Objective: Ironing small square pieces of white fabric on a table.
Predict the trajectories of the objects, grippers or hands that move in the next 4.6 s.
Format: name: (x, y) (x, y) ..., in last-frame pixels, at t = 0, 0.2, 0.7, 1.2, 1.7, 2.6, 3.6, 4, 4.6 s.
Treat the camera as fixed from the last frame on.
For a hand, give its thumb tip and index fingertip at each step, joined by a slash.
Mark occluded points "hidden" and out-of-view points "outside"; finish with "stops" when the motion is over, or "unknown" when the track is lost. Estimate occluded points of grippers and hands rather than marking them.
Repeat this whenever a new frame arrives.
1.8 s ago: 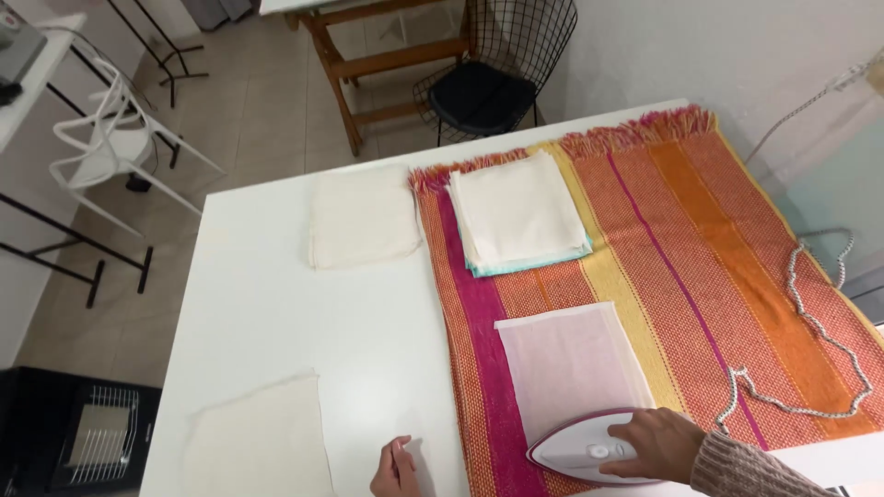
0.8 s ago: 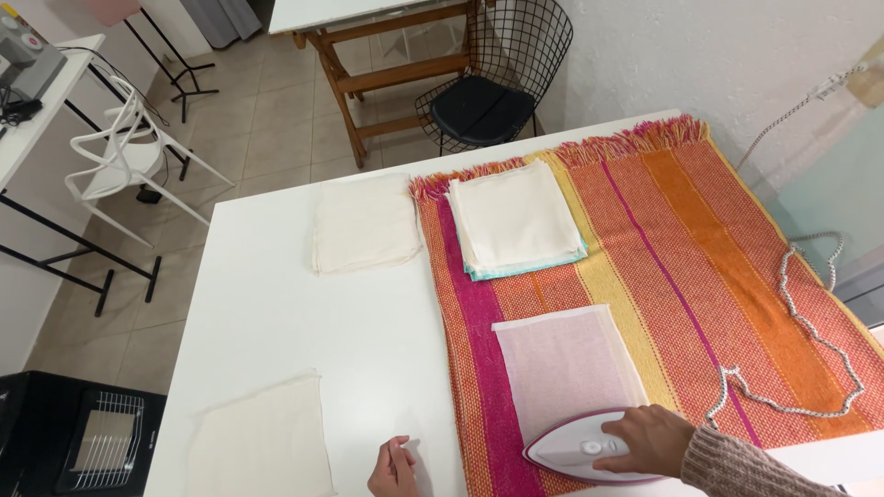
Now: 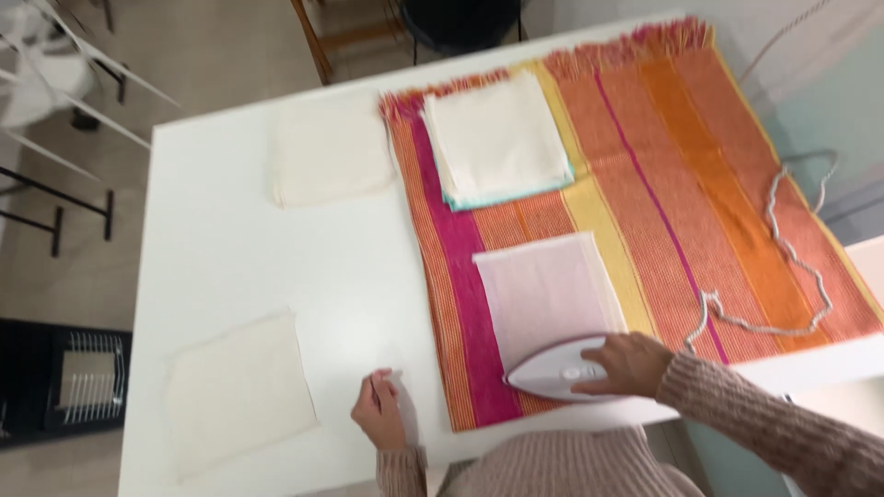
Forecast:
white and magenta iron: (575, 370) (576, 373) (574, 371) (681, 334) (700, 246) stops
white fabric square: (548, 301) (548, 301) (548, 301) (548, 301) (550, 318) (518, 166) (512, 142) stops
left hand: (380, 376)/(393, 371) (380, 373)/(393, 370) (380, 368)/(394, 364) (527, 251)/(523, 234) (577, 252)/(572, 250) (453, 131)/(451, 130) (380, 175)/(379, 171) (392, 188)/(391, 172) (384, 174)/(386, 174)
right hand: (581, 390)/(588, 351) (578, 393)/(590, 359) (569, 385)/(587, 362) (674, 326)/(698, 331) (649, 305)/(662, 282) (578, 121)/(581, 111) (589, 232)/(596, 219) (588, 244)/(592, 233) (589, 249)/(588, 241)

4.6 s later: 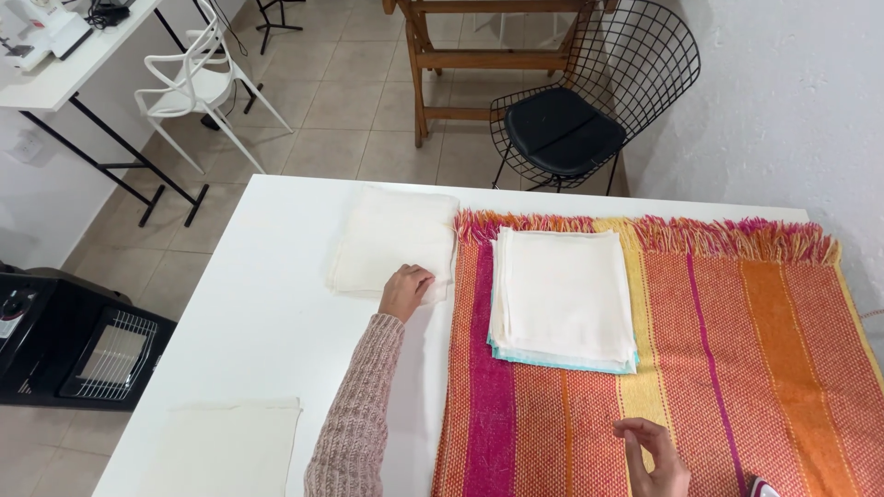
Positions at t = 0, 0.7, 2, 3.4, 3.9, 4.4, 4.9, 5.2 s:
white and magenta iron: (764, 489) (764, 489) (764, 489) (764, 489) (764, 489) (764, 489) (764, 489) outside
white fabric square: (394, 242) (393, 240) (399, 244) (598, 493) (586, 487) (583, 485) outside outside
left hand: (429, 280)/(431, 280) (431, 285)/(434, 281) (405, 246)/(416, 240) (510, 402)/(526, 392) outside/(490, 475) outside outside outside
right hand: (627, 440)/(627, 430) (618, 438)/(618, 425) (595, 436)/(612, 410) outside outside outside outside outside

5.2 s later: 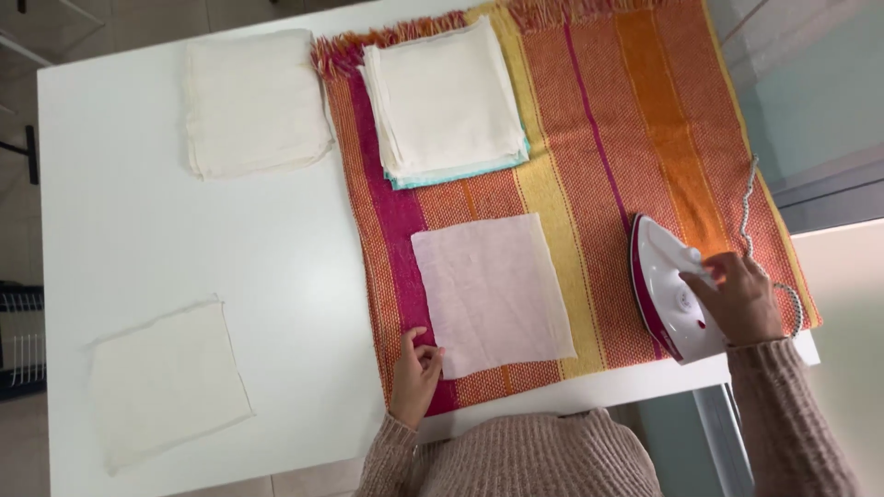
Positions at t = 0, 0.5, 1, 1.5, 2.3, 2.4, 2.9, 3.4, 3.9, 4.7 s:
white and magenta iron: (678, 291) (561, 325) (492, 264) (459, 253) (519, 287) (527, 244) (526, 230) (474, 275) (475, 333) (528, 341)
left hand: (443, 351)/(426, 330) (423, 355)/(415, 335) (407, 361)/(405, 343) (385, 357)/(378, 337) (432, 277)/(412, 239) (455, 275)/(433, 243) (455, 275)/(430, 245) (351, 327)/(298, 321) (365, 357)/(312, 346) (411, 348)/(380, 322)
right hand: (686, 279)/(710, 264) (569, 341)/(577, 325) (491, 269)/(505, 258) (449, 256)/(466, 250) (518, 300)/(535, 277) (520, 246)/(538, 230) (512, 226)/(534, 217) (464, 288)/(480, 263) (461, 360)/(478, 321) (520, 363)/(532, 320)

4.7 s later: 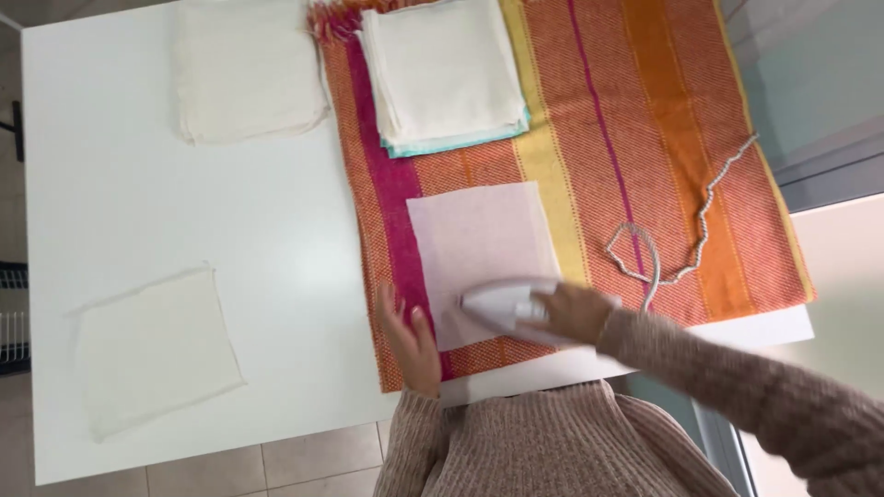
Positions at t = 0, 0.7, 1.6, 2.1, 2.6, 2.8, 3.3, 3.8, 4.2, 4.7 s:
white and magenta iron: (530, 309) (536, 195) (598, 179) (665, 159) (665, 159) (665, 159) (665, 159) (665, 159) (665, 159) (658, 157)
white fabric square: (486, 264) (486, 264) (486, 264) (502, 258) (506, 257) (503, 258) stops
left hand: (415, 308)/(384, 283) (486, 282)/(461, 252) (438, 214)/(406, 177) (441, 210)/(428, 201) (433, 203)/(433, 195) (430, 201)/(432, 195) (423, 204)/(432, 197) (442, 214)/(451, 189) (553, 227)/(543, 187) (552, 228)/(541, 187)
right hand: (521, 330)/(534, 290) (510, 191)/(534, 180) (573, 170)/(600, 169) (542, 188)/(549, 161) (551, 192)/(553, 181) (546, 190)/(551, 183) (551, 186)/(552, 185) (555, 186)/(549, 186) (559, 190)/(552, 184) (635, 138)/(645, 107)

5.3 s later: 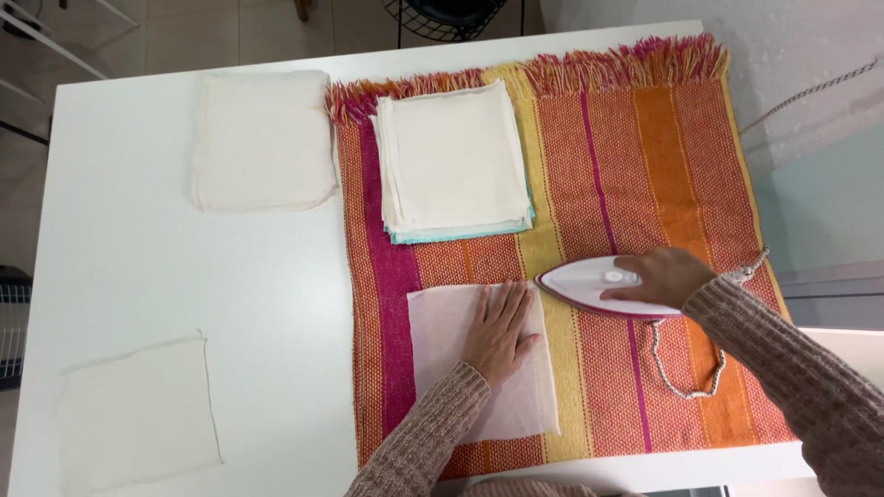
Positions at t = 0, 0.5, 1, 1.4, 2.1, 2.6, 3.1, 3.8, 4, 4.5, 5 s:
white and magenta iron: (613, 286) (585, 281) (568, 278) (540, 280) (526, 281) (499, 285) (465, 284) (455, 287) (496, 287) (572, 288) (477, 297)
left hand: (538, 336)/(531, 292) (487, 300)/(495, 273) (475, 294)/(484, 288) (453, 298)/(463, 292) (412, 302)/(422, 297) (407, 302)/(418, 295) (376, 313)/(381, 282) (378, 316)/(377, 287) (420, 326)/(413, 289) (423, 328)/(412, 291) (391, 318)/(371, 289)
right hand: (611, 296)/(619, 269) (588, 294)/(594, 269) (567, 291)/(570, 267) (537, 293)/(544, 273) (521, 295)/(536, 273) (491, 294)/(509, 274) (454, 297)/(474, 276) (443, 295)/(464, 277) (484, 294)/(501, 273) (558, 290)/(579, 266) (464, 304)/(485, 281)

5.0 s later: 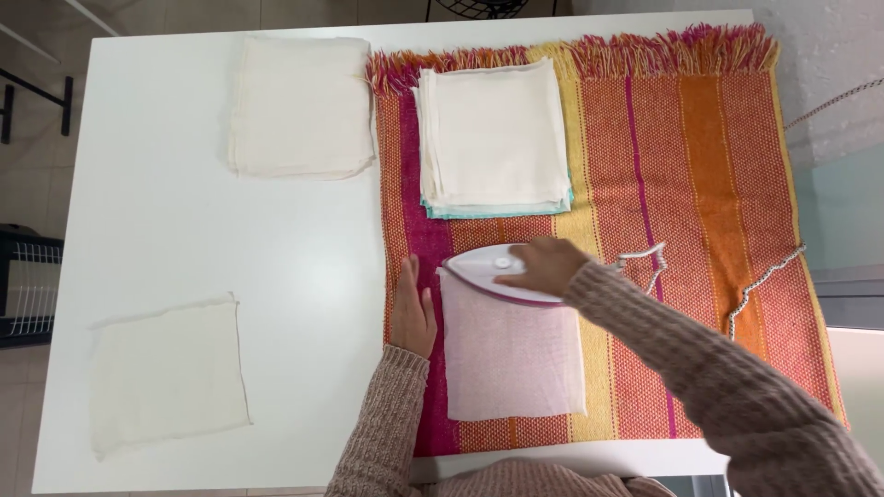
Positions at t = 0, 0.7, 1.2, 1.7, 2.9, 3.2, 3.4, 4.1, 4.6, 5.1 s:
white and magenta iron: (508, 273) (619, 278) (693, 283) (693, 283) (668, 276) (664, 281) (654, 361) (651, 408) (641, 411) (646, 413)
left hand: (424, 290)/(406, 259) (444, 292)/(443, 260) (479, 401)/(491, 391) (475, 416)/(482, 401) (560, 408)/(567, 402) (561, 406)/(570, 399) (561, 407)/(569, 399) (538, 399)/(549, 386) (467, 413)/(467, 407) (463, 411)/(460, 407)
right hand: (497, 279)/(515, 259) (597, 274)/(620, 254) (609, 374)/(604, 381) (588, 406)/(587, 405) (661, 288)/(683, 265) (653, 283)/(681, 279) (651, 380)/(669, 352) (639, 435)/(659, 416) stops

